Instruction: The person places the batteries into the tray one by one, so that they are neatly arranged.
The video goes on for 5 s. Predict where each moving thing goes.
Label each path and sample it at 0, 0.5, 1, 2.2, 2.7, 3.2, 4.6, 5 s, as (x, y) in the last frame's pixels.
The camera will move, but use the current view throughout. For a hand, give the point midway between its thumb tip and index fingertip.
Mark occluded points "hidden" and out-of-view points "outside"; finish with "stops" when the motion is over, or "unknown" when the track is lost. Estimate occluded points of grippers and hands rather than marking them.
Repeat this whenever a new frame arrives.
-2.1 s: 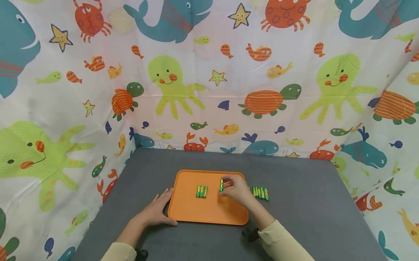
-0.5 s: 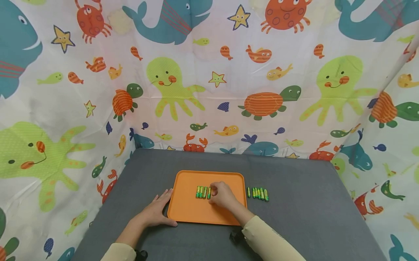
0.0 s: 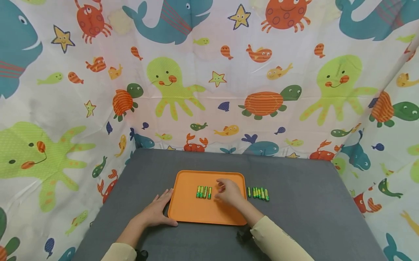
green and yellow battery: (266, 194) (266, 194) (266, 194) (266, 194) (267, 196) (267, 193) (238, 183) (228, 185)
right hand: (217, 187) (229, 181) (247, 181) (262, 194) (266, 195) (267, 192) (238, 183) (228, 184)

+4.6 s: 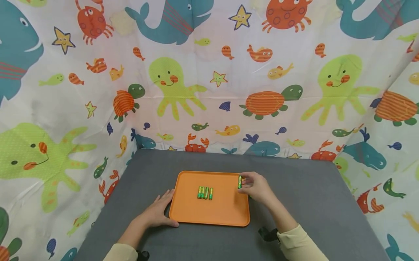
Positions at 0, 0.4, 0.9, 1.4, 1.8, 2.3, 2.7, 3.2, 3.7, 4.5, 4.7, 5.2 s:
green and yellow battery: (240, 182) (230, 184) (219, 187) (214, 191) stops
right hand: (240, 182) (230, 183) (220, 186) (214, 191) (212, 192) (213, 190) (220, 183) (244, 180) (262, 188) (264, 193) (265, 193) (266, 188)

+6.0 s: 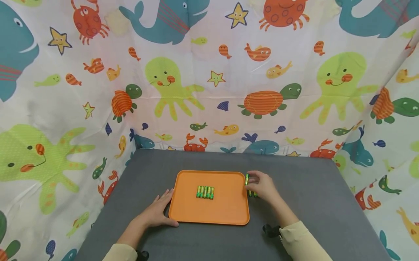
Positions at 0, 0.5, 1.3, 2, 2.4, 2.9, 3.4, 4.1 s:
green and yellow battery: (247, 179) (230, 182) (217, 193) stops
right hand: (247, 178) (231, 182) (217, 193) (217, 191) (226, 185) (242, 182) (254, 188) (259, 193)

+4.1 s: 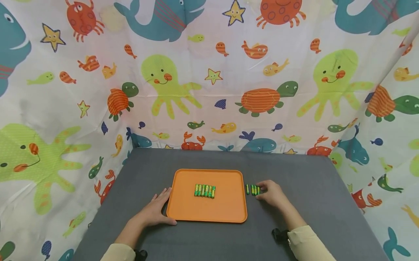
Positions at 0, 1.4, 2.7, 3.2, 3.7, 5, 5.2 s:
green and yellow battery: (258, 191) (233, 184) (216, 192) stops
green and yellow battery: (255, 190) (255, 190) (255, 190) (255, 190) (255, 190) (251, 180) (243, 180)
right hand: (257, 190) (233, 184) (219, 190) (233, 182) (252, 184) (250, 180) (243, 180)

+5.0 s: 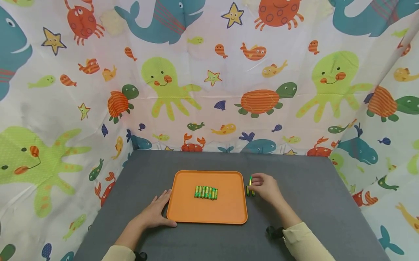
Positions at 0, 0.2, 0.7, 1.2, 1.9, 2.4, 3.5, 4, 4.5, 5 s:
green and yellow battery: (251, 181) (243, 181) (227, 186) (219, 192) stops
green and yellow battery: (253, 193) (253, 193) (253, 193) (253, 193) (253, 193) (253, 193) (232, 189) (222, 193) stops
right hand: (250, 181) (243, 181) (227, 187) (220, 191) (234, 183) (252, 188) (233, 189) (225, 191) (244, 182) (248, 189)

